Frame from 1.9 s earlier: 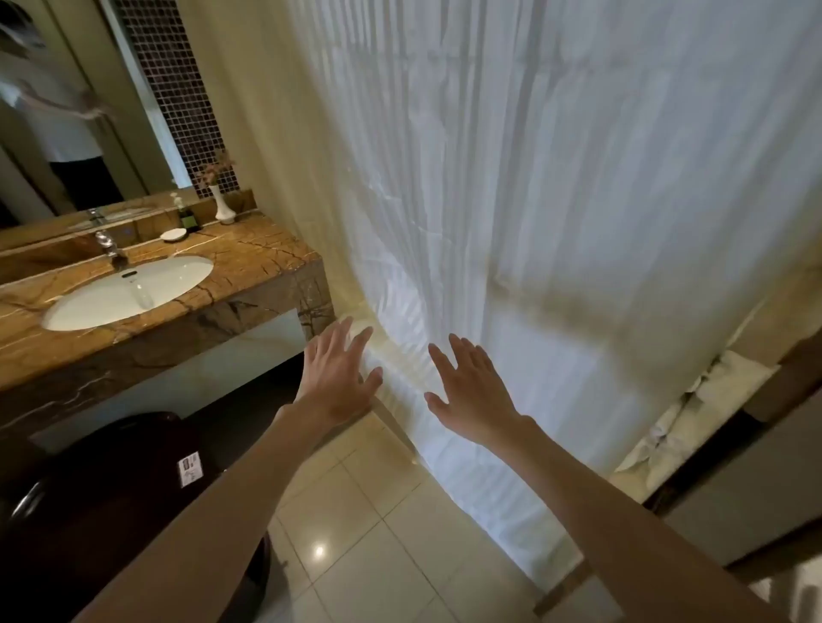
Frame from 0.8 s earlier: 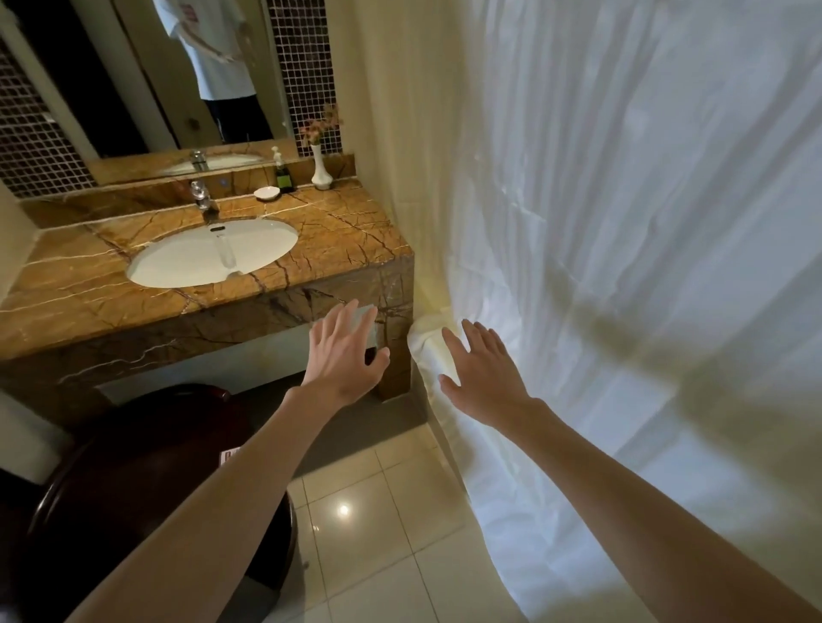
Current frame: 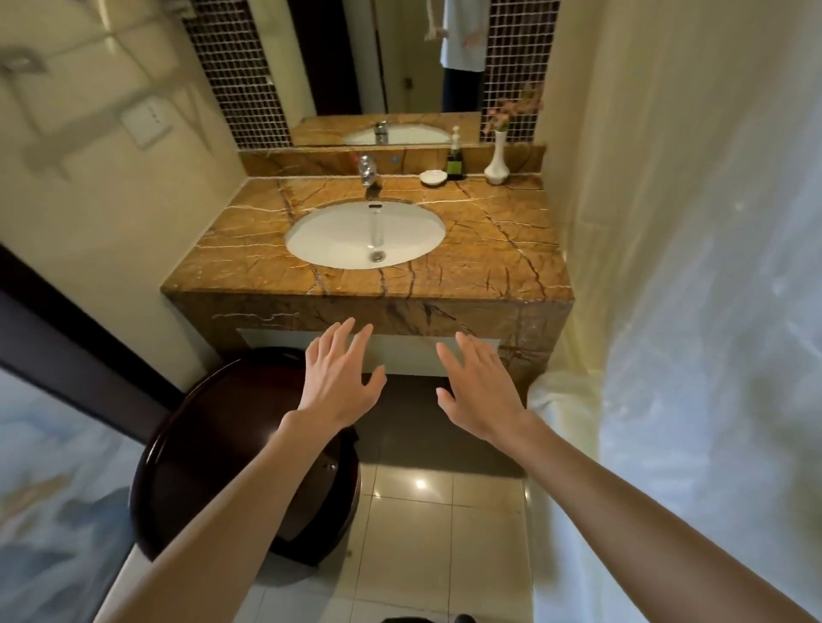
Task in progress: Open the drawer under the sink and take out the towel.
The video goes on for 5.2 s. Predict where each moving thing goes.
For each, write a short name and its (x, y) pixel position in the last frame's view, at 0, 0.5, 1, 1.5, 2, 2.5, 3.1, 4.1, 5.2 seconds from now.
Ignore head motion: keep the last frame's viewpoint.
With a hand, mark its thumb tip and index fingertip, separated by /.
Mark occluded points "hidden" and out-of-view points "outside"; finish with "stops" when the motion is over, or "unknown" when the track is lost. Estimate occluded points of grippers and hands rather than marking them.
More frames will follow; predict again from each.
left hand: (381, 361)/(367, 320) (333, 318)/(314, 289) (278, 313)/(253, 293) (262, 342)/(228, 331) (260, 395)/(216, 395) (273, 423)/(232, 422) (296, 460)/(270, 457) (308, 460)/(292, 459) (315, 457)/(292, 458)
right hand: (437, 385)/(440, 341) (374, 327)/(369, 291) (320, 316)/(305, 285) (300, 330)/(274, 305) (314, 375)/(278, 363) (323, 410)/(290, 398) (343, 444)/(327, 446) (337, 464)/(330, 468) (362, 465)/(355, 475)

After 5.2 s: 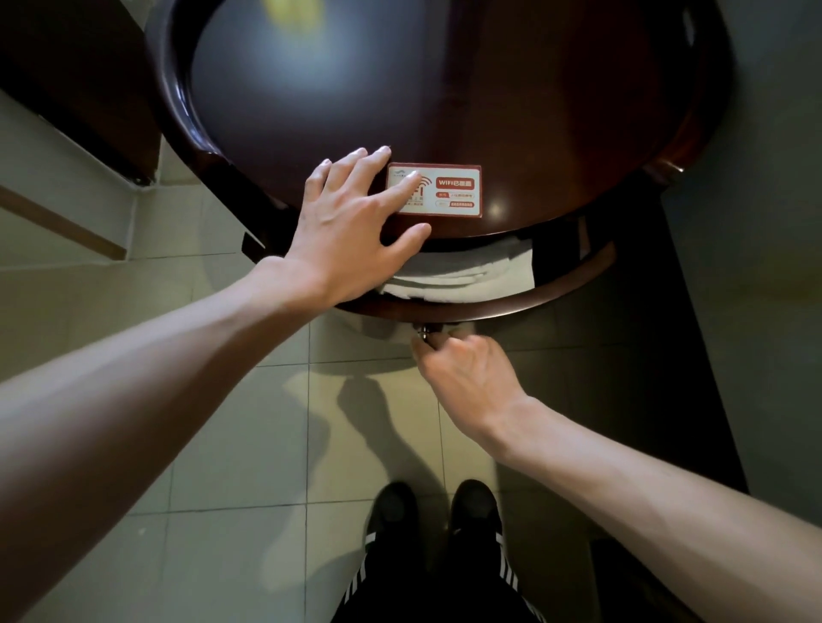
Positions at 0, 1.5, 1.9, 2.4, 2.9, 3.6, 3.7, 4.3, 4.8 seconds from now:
dark wooden drawer with metal knob: (430, 288) (433, 358) (434, 362) (434, 364) (425, 367) stops
white folded towel: (456, 270) (456, 270) (456, 270) (456, 270) (456, 270) (456, 270) (456, 270) (456, 270) (424, 303)
left hand: (423, 224)/(413, 170) (420, 225)/(408, 172) (420, 225)/(408, 172) (421, 226)/(409, 173) (411, 265)/(407, 224) (400, 365)/(408, 304) (394, 373)/(408, 308) (367, 360)/(411, 305) (388, 375)/(405, 298)
right hand: (440, 353)/(418, 339) (442, 497)/(440, 485) (440, 507)/(436, 495) (444, 513)/(440, 497) (445, 496)/(422, 493) (457, 370)/(436, 324) (456, 362)/(435, 317) (456, 371)/(428, 309) (434, 342)/(428, 312)

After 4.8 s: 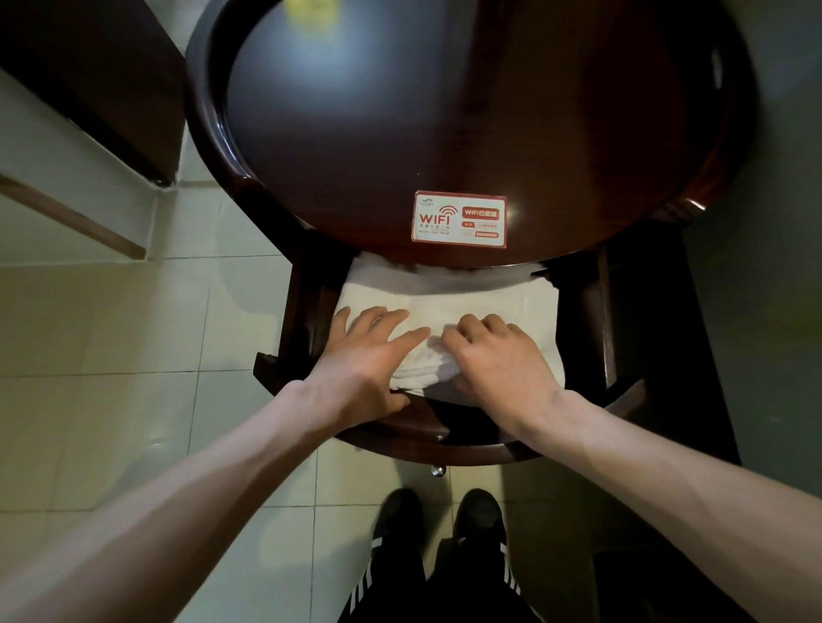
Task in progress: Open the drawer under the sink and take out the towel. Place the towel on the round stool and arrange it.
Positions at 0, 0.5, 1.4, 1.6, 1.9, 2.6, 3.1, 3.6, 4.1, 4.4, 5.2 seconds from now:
white folded towel: (446, 328) (454, 333) (459, 338) (461, 338) (442, 342) (455, 342) (460, 341) (444, 342) (410, 311) (401, 254) outside
left hand: (406, 392)/(425, 318) (405, 394)/(396, 305) (393, 349)/(373, 339) (395, 342)/(373, 331) (398, 335)/(367, 352) (392, 293)/(413, 350) (398, 381)/(419, 292) (374, 381)/(398, 334) (354, 312)/(382, 248) (321, 210)/(370, 135) outside
right hand: (453, 364)/(447, 333) (478, 380)/(463, 346) (452, 369)/(428, 337) (432, 368)/(419, 337) (401, 322)/(400, 321) (426, 368)/(437, 318) (441, 367)/(431, 315) (427, 381)/(415, 333) (435, 307)/(401, 249) (433, 181)/(390, 98) outside

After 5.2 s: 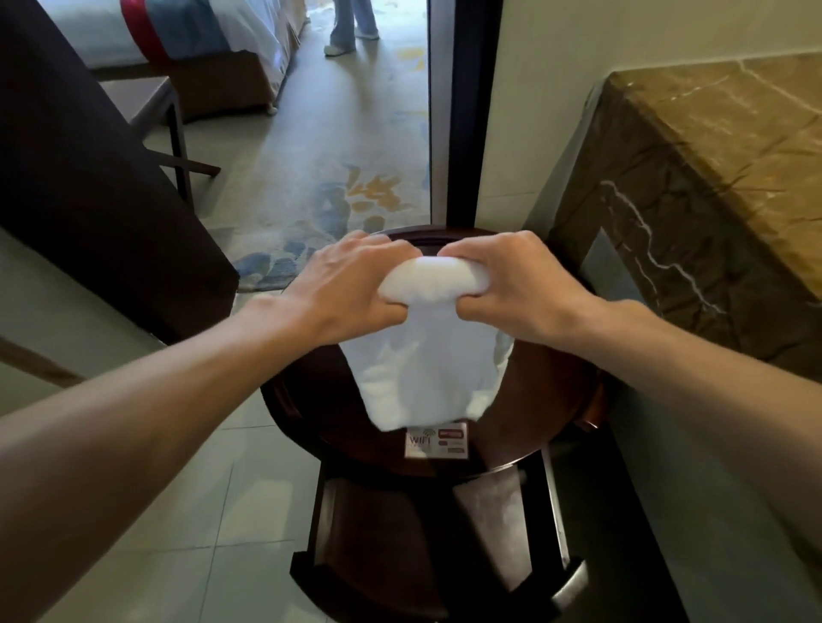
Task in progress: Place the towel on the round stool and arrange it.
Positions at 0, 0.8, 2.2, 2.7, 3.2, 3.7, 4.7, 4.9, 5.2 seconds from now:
dark wooden drawer with metal knob: (434, 552) (434, 552) (434, 552) (434, 552) (434, 559) (435, 547) (436, 498) (436, 496) (434, 491)
white folded towel: (428, 344) (445, 366) (441, 393) stops
left hand: (402, 309)/(421, 265) (422, 432)/(434, 367) (449, 439)/(448, 387) (449, 438)/(448, 388) (448, 439)/(449, 389) (448, 439)/(449, 389) (431, 431)/(448, 387) (434, 433)/(449, 387) (441, 433)/(450, 387)
right hand: (455, 304)/(431, 270) (479, 423)/(466, 386) (465, 520)/(461, 447) outside/(443, 570) outside/(445, 569) (474, 620)/(450, 541) (489, 496)/(442, 445) (477, 484)/(442, 438) (473, 476)/(440, 436)

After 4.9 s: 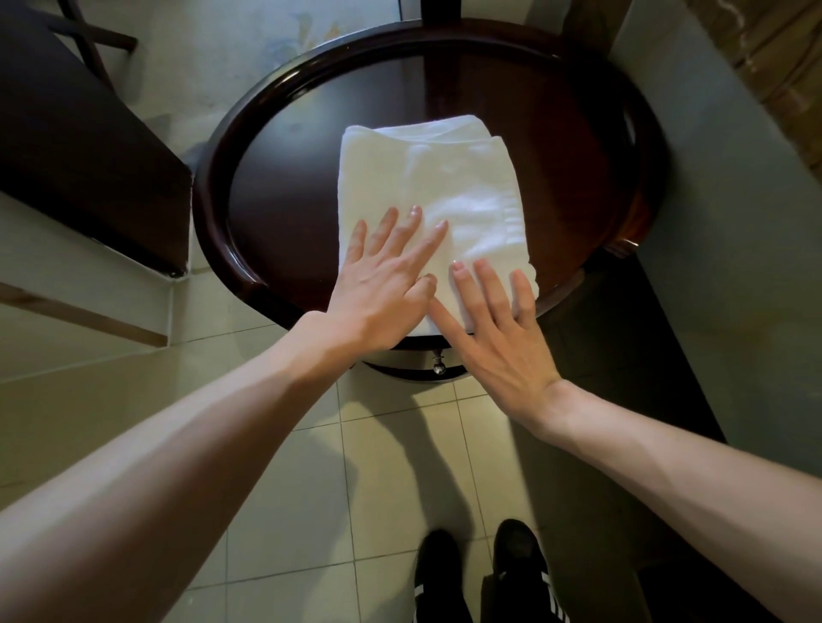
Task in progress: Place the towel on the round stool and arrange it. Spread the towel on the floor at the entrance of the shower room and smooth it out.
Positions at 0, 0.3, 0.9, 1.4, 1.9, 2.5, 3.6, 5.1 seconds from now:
white folded towel: (434, 221) (434, 221) (434, 221) (434, 221) (428, 226) (405, 203) hidden hidden
left hand: (428, 272)/(443, 214) (437, 269)/(444, 215) (438, 276)/(443, 219) (431, 339)/(428, 238) (402, 328)/(428, 247) (382, 287)/(397, 211) unknown
right hand: (488, 322)/(438, 278) (482, 317)/(437, 277) (483, 308)/(446, 275) (480, 318)/(449, 238) (476, 307)/(445, 250) (453, 263)/(434, 217) unknown

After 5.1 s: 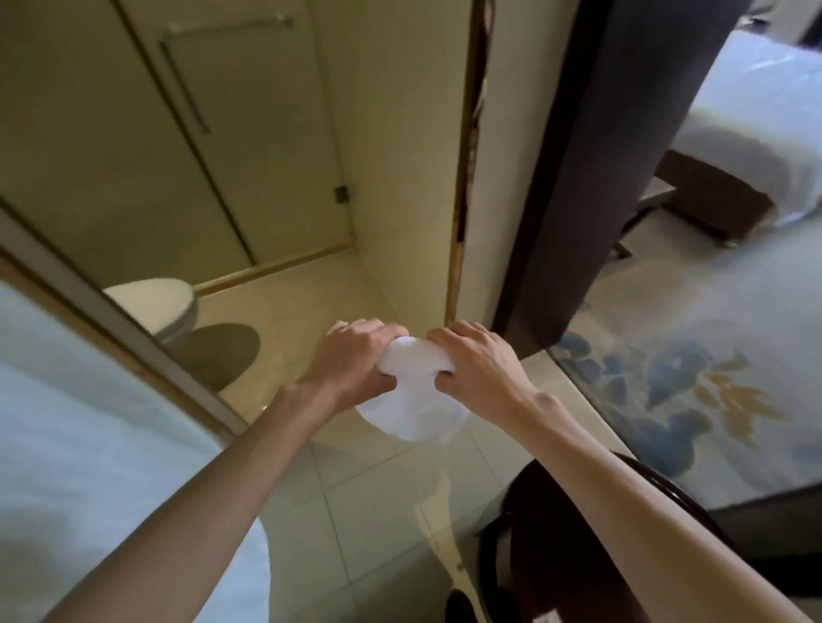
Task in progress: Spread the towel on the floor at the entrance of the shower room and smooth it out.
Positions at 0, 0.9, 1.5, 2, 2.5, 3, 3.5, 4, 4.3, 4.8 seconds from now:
white folded towel: (414, 389) (312, 405) (298, 333) (287, 265) (256, 217) (244, 186) (240, 155) (226, 143) (214, 136) (215, 130)
left hand: (388, 373)/(405, 340) (283, 397)/(288, 357) (272, 326)/(277, 298) (265, 265)/(267, 240) (242, 218)/(242, 199) (230, 188)/(231, 171) (229, 161)/(229, 148) (215, 148)/(215, 137) (204, 143)/(206, 132) (206, 137)/(209, 129)
right hand: (442, 372)/(426, 339) (334, 373)/(311, 347) (316, 311)/(297, 292) (300, 249)/(283, 236) (268, 205)/(257, 195) (253, 175)/(245, 166) (249, 150)/(241, 144) (234, 138)/(226, 133) (223, 132)/(215, 128) (222, 125)/(217, 123)

